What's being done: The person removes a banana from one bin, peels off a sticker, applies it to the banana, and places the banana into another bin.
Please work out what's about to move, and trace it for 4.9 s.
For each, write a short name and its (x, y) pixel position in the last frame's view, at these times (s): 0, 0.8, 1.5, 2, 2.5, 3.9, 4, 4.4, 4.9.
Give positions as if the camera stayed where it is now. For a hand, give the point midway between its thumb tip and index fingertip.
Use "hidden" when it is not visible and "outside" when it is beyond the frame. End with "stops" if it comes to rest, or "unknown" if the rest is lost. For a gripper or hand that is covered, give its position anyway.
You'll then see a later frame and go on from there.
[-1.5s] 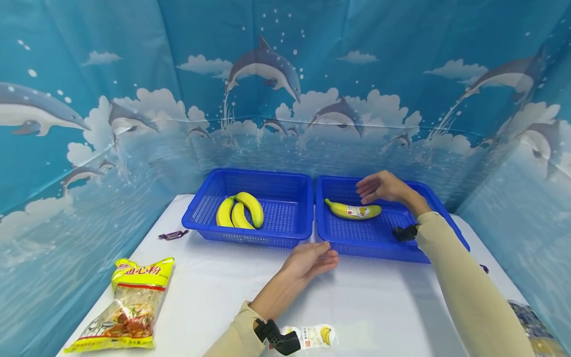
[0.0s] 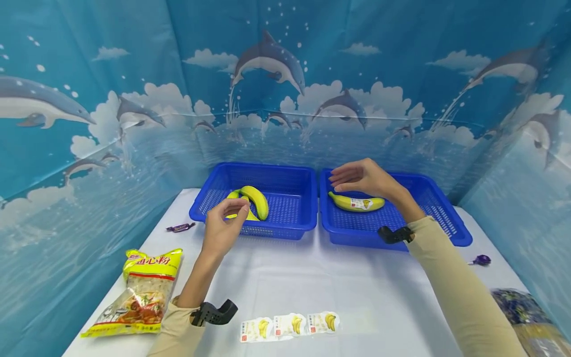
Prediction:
left hand: (257, 205) (197, 199) (201, 213) stops
right hand: (342, 181) (320, 185) (303, 183) (289, 183) (277, 184) (271, 190) (269, 190) (269, 193) (267, 198)

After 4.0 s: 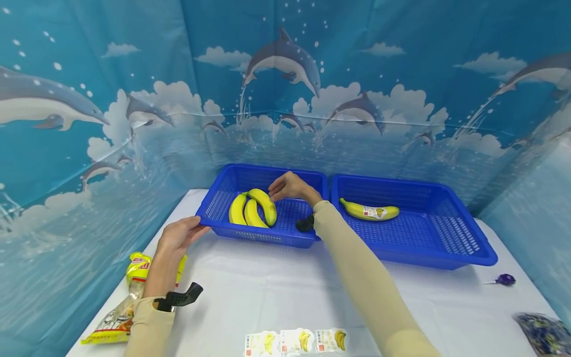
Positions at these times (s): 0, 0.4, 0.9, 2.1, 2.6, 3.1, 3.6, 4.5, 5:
yellow banana: (266, 202) (266, 202) (264, 202) (263, 201) (267, 193) (272, 188) (279, 186) (300, 188) (313, 202)
right hand: (279, 195) (278, 197) (275, 202) (275, 199) (280, 190) (286, 181) (292, 177) (317, 185) (328, 198)

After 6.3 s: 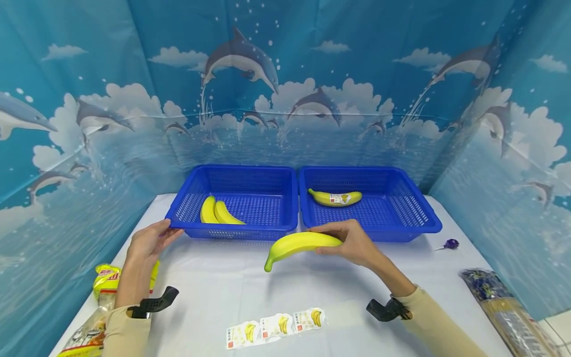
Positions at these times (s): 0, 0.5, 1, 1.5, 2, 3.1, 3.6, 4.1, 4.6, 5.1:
yellow banana: (302, 242) (304, 259) (304, 265) stops
strip of sticker backing: (294, 322) (294, 322) (294, 322) (294, 322) (294, 322) (294, 323) (295, 324) (296, 320) (300, 311) (302, 298)
banana label sticker: (310, 319) (310, 319) (310, 319) (310, 319) (310, 319) (310, 319) (311, 322) (313, 313) (316, 306) (318, 294)
left hand: (177, 221) (178, 221) (176, 222) (188, 224) (248, 258) (288, 329) (291, 327) (301, 320) (308, 304) (312, 292)
right hand: (321, 242) (323, 260) (323, 266) (325, 269) (325, 270) (323, 270) (325, 265) (324, 262) (320, 281) (320, 291)

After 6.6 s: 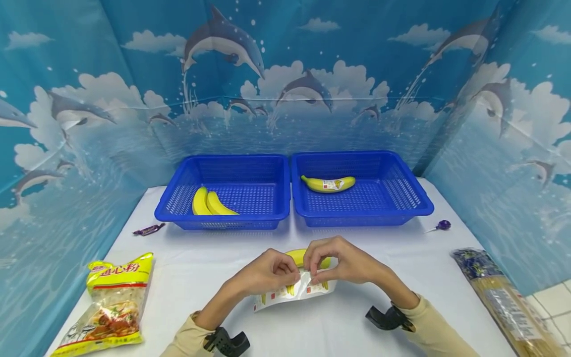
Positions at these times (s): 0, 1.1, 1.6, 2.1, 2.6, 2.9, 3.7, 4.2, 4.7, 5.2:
strip of sticker backing: (300, 288) (300, 303) (305, 304) stops
banana label sticker: (317, 283) (320, 277) (319, 276) (316, 275) (308, 265) (304, 260) stops
left hand: (308, 281) (307, 296) (315, 293) (316, 270) (306, 261) (302, 257) (297, 255) (297, 256) (296, 253) (300, 257)
right hand: (321, 281) (325, 271) (323, 269) (318, 268) (314, 259) (317, 252) stops

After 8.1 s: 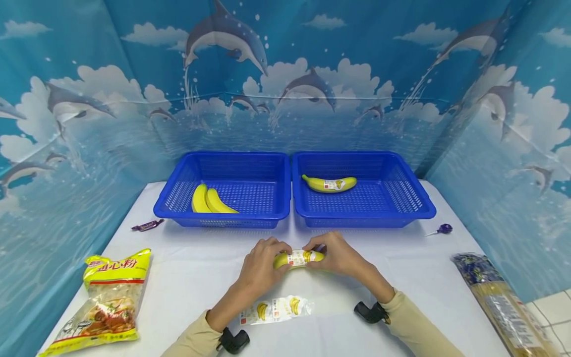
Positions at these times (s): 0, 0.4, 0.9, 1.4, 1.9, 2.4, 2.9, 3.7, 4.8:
yellow banana: (301, 258) (300, 258) (300, 259) (301, 256) (306, 253) (314, 251) (323, 246) (340, 213) (342, 174)
banana label sticker: (301, 258) (300, 258) (300, 259) (303, 254) (307, 251) (314, 249) (323, 245) (340, 209) (344, 172)
left hand: (300, 260) (300, 260) (294, 262) (297, 260) (301, 255) (307, 254) (317, 250) (312, 242) (313, 222)
right hand: (314, 259) (311, 261) (311, 260) (312, 256) (319, 247) (323, 243) (327, 239) (345, 205) (349, 166)

